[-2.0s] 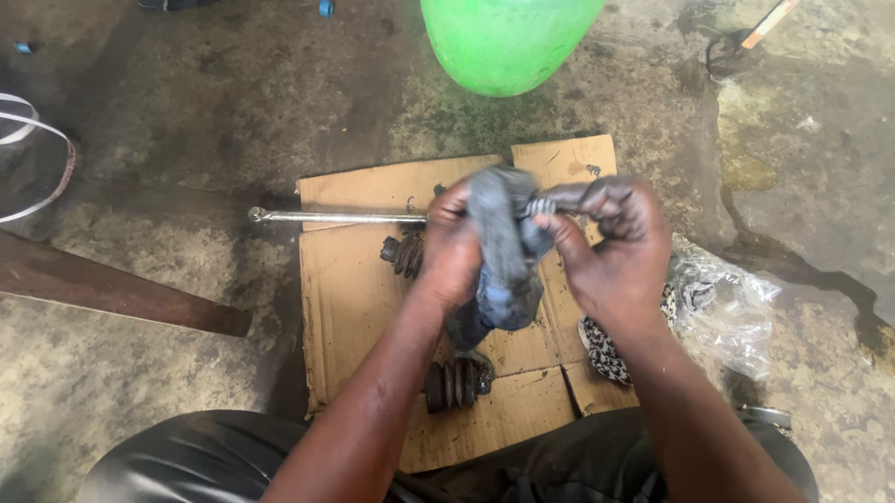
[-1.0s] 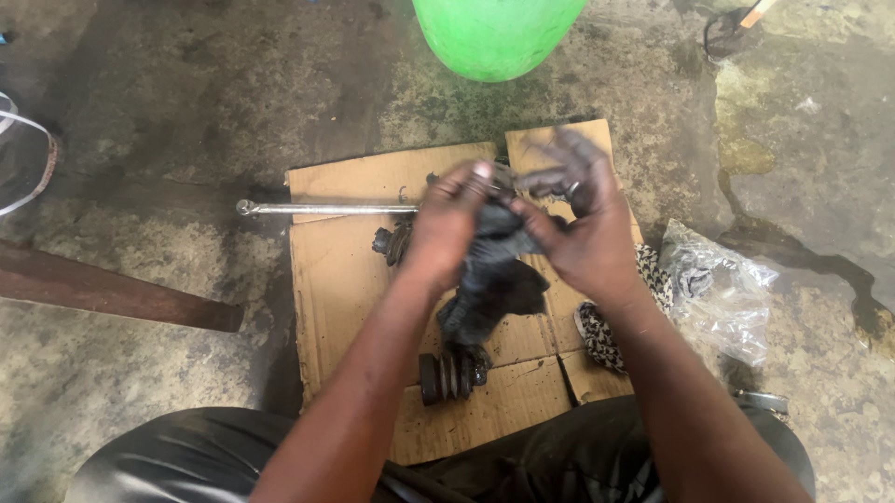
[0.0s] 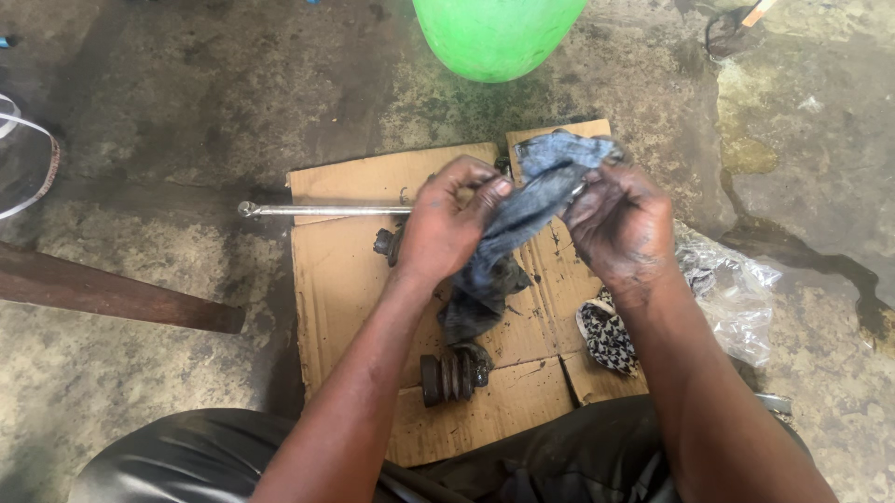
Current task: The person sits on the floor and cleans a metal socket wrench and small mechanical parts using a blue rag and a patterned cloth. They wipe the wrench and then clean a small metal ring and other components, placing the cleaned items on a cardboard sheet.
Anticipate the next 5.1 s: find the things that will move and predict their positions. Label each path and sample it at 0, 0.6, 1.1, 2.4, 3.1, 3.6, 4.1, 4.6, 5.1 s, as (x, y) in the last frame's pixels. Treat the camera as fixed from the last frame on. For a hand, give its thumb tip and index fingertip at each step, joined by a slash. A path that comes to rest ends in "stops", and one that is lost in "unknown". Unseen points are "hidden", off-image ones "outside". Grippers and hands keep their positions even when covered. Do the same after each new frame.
blue rag: (510, 231) (497, 249) (495, 257) (481, 270) (487, 250) (493, 263) (484, 299) stops
black and white houndstooth cloth: (610, 333) (610, 333) (610, 333) (610, 333) (610, 333) (610, 333) (610, 333) (542, 213) (588, 196)
small ribbed metal ring: (501, 173) (499, 178) (496, 161) (475, 175) (496, 182) (510, 186) (397, 156) (466, 183) (542, 213)
left hand: (506, 186)/(503, 189) (511, 192)/(495, 176) (501, 179)/(501, 143) (482, 174)/(479, 171) (386, 125)/(369, 125) (516, 202)/(511, 194) (427, 147)/(415, 120) (522, 218)/(525, 182) (552, 238)/(553, 197)
right hand: (609, 166)/(605, 157) (545, 209)/(546, 153) (522, 197)/(522, 184) (508, 225)/(503, 209) (518, 227)/(514, 194) (525, 202)/(526, 196) (597, 287)/(607, 227) (557, 245)/(546, 220) (589, 214)/(586, 187)

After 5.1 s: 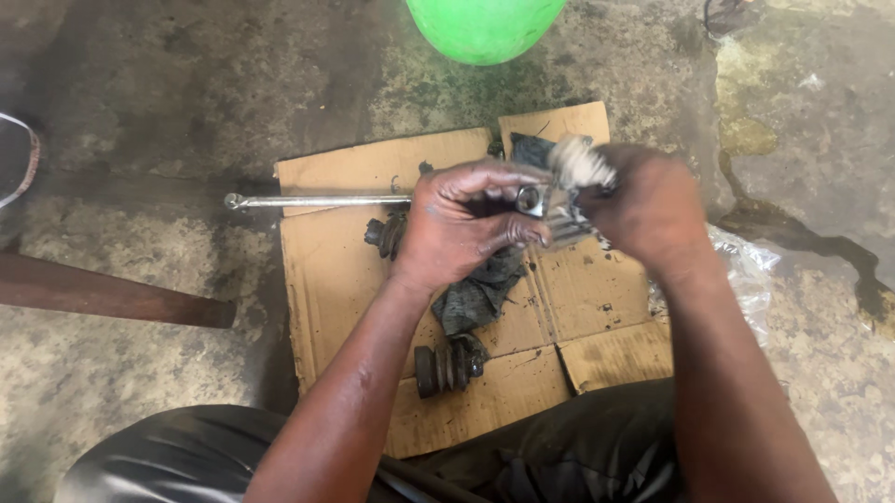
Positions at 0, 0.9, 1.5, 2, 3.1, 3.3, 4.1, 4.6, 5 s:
black and white houndstooth cloth: (576, 182) (552, 206) (529, 196) (532, 188) (557, 205) (580, 186) (623, 173) (645, 164) (595, 167)
small ribbed metal ring: (530, 200) hidden hidden hidden (528, 189) (530, 187) (537, 183) (537, 179) (553, 202)
left hand: (541, 226)/(541, 183) (535, 213)/(530, 202) (502, 184)/(499, 173) (498, 173)/(493, 147) (524, 198)/(540, 176) (534, 214)/(563, 201) (536, 195)/(539, 177) (542, 195)/(539, 172) (558, 211)/(561, 196)
right hand: (580, 201)/(577, 172) (557, 171)/(558, 150) (530, 210)/(529, 183) (532, 184)/(525, 170) (550, 194)/(549, 176) (589, 156)/(572, 168) (630, 131)/(633, 122) (624, 126)/(632, 113) (580, 158)/(575, 150)

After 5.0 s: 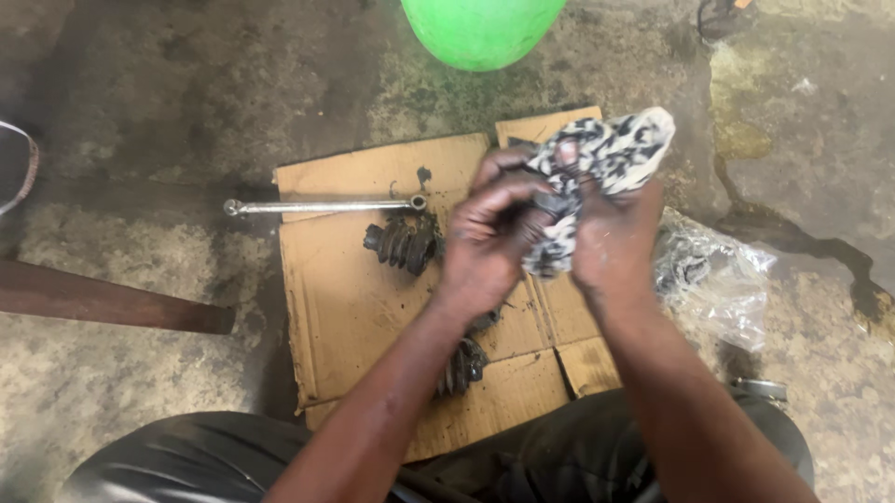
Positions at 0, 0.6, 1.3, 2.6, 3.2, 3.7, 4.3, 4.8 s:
blue rag: (485, 319) (485, 319) (485, 319) (485, 319) (485, 319) (485, 319) (485, 319) (451, 279)
black and white houndstooth cloth: (587, 170) (551, 177) (519, 246) (401, 157) (488, 187) (519, 190) (376, 238) (286, 216)
small ribbed metal ring: (548, 204) (536, 188) (523, 170) hidden (585, 273) stops
left hand: (553, 213)/(556, 198) (535, 209)/(534, 181) (523, 188)/(513, 165) (379, 149)/(395, 135) (478, 158)/(478, 132) (438, 192)/(433, 180) (348, 198)/(365, 190) (296, 167)/(304, 151)
right hand: (575, 160)/(569, 153) (532, 167)/(528, 153) (531, 181)/(527, 164) (557, 273)/(560, 268) (538, 170)/(524, 167) (593, 94)/(583, 127) (531, 150)/(534, 140) (500, 262)/(505, 258)

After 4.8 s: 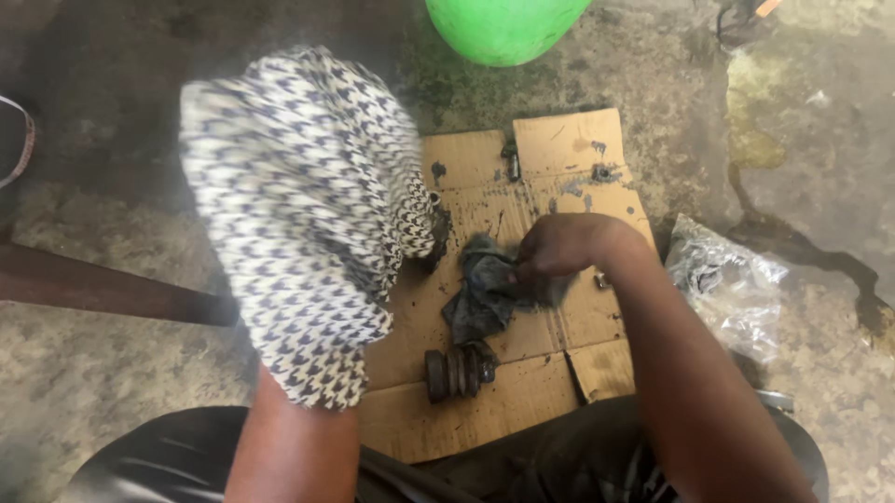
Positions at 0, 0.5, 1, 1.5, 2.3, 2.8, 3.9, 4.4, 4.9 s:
blue rag: (496, 286) (561, 295) stops
black and white houndstooth cloth: (308, 210) (354, 202) (507, 233) (504, 229) (513, 219) (485, 229) (469, 234) (476, 231) (436, 222)
small ribbed metal ring: (509, 149) (498, 140) hidden hidden hidden (541, 176) (501, 204) (536, 178) hidden
left hand: (321, 160)/(327, 143) (345, 178)/(353, 160) (484, 192)/(471, 188) (515, 188)/(513, 167) (525, 198)/(522, 176) (484, 179)/(501, 165) (456, 162)/(471, 159) (488, 174)/(502, 169) (445, 163)/(449, 157)
right hand: (520, 265)/(523, 261) (495, 141)/(504, 133) (531, 202)/(514, 187) (536, 179)/(531, 158) (548, 180)/(550, 162) (535, 187)/(538, 174) (494, 207)/(492, 199) (521, 198)/(518, 165) (469, 217)/(459, 192)

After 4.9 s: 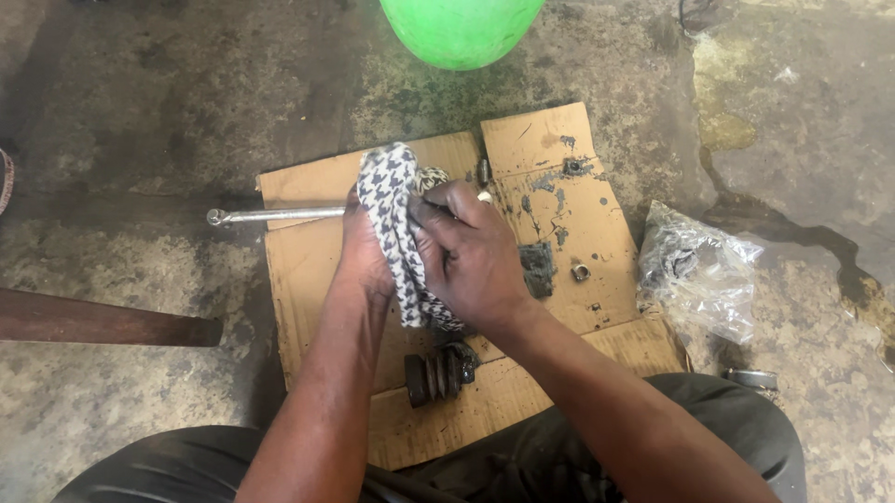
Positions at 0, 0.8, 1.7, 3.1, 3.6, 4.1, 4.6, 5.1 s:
black and white houndstooth cloth: (399, 231) (388, 222) (466, 195) (459, 206) (441, 215) (454, 222) (442, 235) (422, 216)
small ribbed metal ring: hidden hidden hidden hidden hidden hidden (456, 186) (489, 152)
left hand: (401, 173)/(407, 166) (334, 153)/(349, 149) (408, 162)/(401, 137) (457, 186)/(457, 153) (420, 162)/(425, 148) (458, 170)/(447, 142) (439, 178)/(431, 161) (360, 164)/(366, 143)
right hand: (423, 224)/(410, 201) (435, 221)/(453, 218) (551, 122)/(540, 118) (477, 182)/(468, 166) (560, 157)/(562, 108) (467, 183)/(468, 146) (446, 200)/(449, 176) (477, 163)/(487, 150)

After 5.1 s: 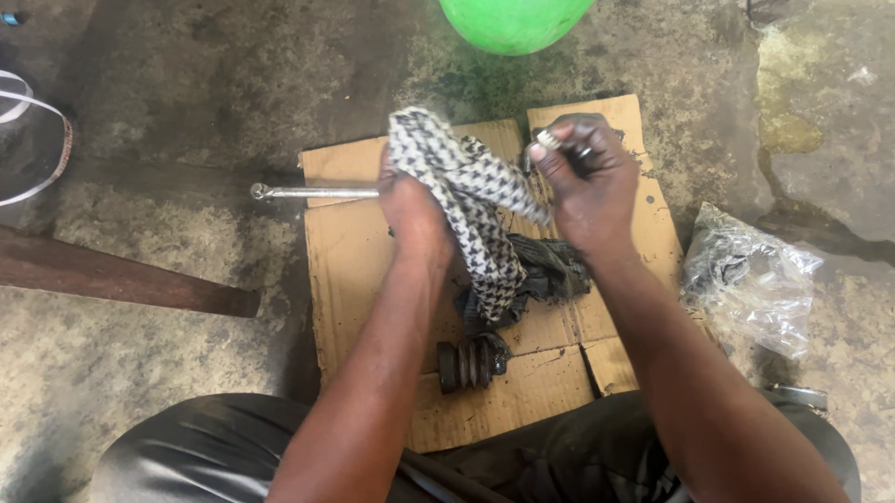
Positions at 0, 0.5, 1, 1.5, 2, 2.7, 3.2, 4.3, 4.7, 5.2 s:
blue rag: (538, 274) (538, 274) (538, 274) (538, 274) (538, 274) (538, 274) (538, 274) (538, 274) (538, 274) (520, 221)
black and white houndstooth cloth: (468, 203) (497, 229) (509, 232) (498, 226) (496, 219) (501, 225) (480, 205) (292, 161) (371, 166) (376, 152)
small ribbed metal ring: (548, 140) (537, 151) (525, 162) (514, 173) (544, 154) (535, 150) (604, 116) (635, 252) stops
left hand: (411, 145)/(419, 124) (481, 168)/(481, 169) (511, 160)/(512, 157) (488, 145)/(489, 136) (495, 163)/(498, 141) (498, 149)/(491, 142) (455, 133)/(447, 106) (208, 157)/(267, 127) (320, 128)/(368, 118) (278, 103)/(328, 89)
right hand: (534, 150)/(545, 138) (504, 186)/(503, 176) (524, 167)/(525, 151) (507, 190)/(519, 164) (535, 166)/(544, 149) (529, 160)/(535, 153) (611, 127)/(596, 118) (631, 230)/(641, 218) (556, 177)/(554, 156) (563, 216)/(543, 205)

